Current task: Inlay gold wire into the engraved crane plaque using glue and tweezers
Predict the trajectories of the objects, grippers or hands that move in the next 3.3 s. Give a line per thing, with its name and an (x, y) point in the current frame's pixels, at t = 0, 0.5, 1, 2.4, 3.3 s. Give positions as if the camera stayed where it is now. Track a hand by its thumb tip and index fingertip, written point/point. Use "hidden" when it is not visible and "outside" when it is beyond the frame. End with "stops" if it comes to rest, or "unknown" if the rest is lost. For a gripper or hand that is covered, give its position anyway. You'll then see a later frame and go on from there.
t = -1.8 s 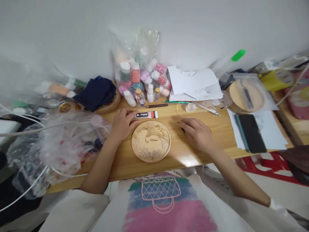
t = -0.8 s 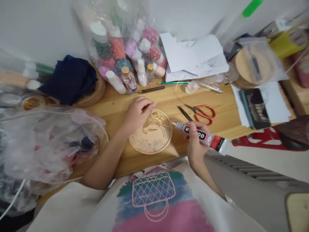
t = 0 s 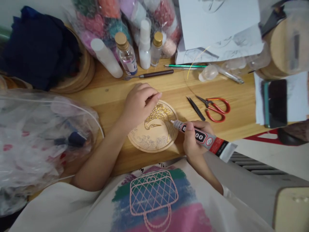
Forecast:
B-7000 glue tube: (203, 139) (204, 137) (207, 138) (205, 143) (222, 125)
left hand: (159, 94)/(158, 100) (159, 94)/(157, 101) (159, 94)/(157, 101) (159, 95)/(157, 101) (146, 100)/(159, 91)
right hand: (188, 123)/(185, 127) (187, 123)/(185, 126) (190, 124)/(188, 128) (189, 125)/(187, 129) (222, 113)/(214, 119)

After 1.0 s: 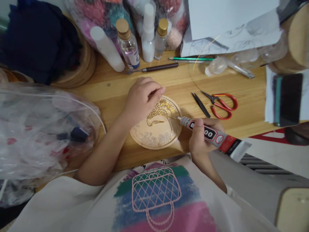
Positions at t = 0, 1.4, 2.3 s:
B-7000 glue tube: (212, 135) (210, 140) (229, 122)
left hand: (163, 89)/(160, 96) (163, 89)/(161, 96) (148, 96)/(162, 86)
right hand: (195, 121)/(192, 124) (194, 122)/(191, 126) (230, 109)/(221, 116)

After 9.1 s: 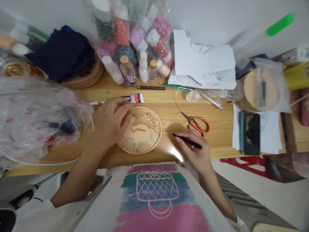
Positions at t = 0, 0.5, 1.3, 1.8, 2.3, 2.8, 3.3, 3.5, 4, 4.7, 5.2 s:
black tweezers: (188, 141) (185, 139) (197, 144) (215, 152) (193, 159) (192, 161) (191, 138) (177, 129) (175, 128) stops
short piece of gold wire: hidden hidden hidden (169, 130) (169, 131) (169, 132) (166, 131) (156, 128) stops
left hand: (130, 113)/(132, 105) (132, 114)/(136, 106) (169, 133)/(168, 135) (167, 130)/(167, 135) (168, 128)/(166, 132) (170, 131)/(167, 134) (145, 121)/(145, 124) (140, 132)/(141, 125) (148, 137)/(150, 130) (150, 139)/(152, 130) (152, 140)/(154, 129)
right hand: (177, 138)/(175, 135) (177, 136)/(174, 135) (183, 141)/(182, 141) (195, 146)/(200, 140) (185, 154)/(180, 146) (185, 155)/(176, 147) (176, 137)/(172, 136) (167, 130)/(165, 130) (165, 130)/(163, 129) stops

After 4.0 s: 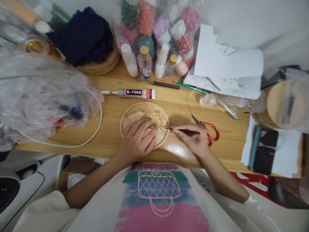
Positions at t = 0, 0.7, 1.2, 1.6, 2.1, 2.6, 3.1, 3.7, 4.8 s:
right hand: (173, 131)/(171, 130) (172, 132)/(170, 131) (173, 132)/(170, 132) (175, 130)/(173, 130) (177, 128)/(180, 126) (173, 132)/(173, 129) (171, 133)/(169, 133) (172, 135)/(168, 133) (174, 131)/(173, 130)

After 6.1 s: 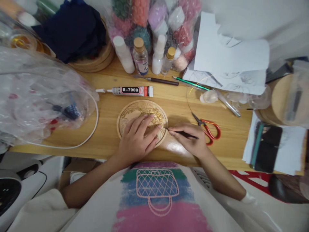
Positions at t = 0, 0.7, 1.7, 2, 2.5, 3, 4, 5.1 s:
black tweezers: (182, 133) (182, 134) (183, 133) (183, 133) (182, 134) (195, 128) (183, 132) (184, 132)
right hand: (170, 133)/(167, 133) (171, 133)/(167, 133) (171, 132)/(169, 132) (171, 133)/(168, 133) (171, 134)/(168, 134) (178, 127)/(178, 122) (171, 132)/(167, 131) (171, 132)/(167, 131)

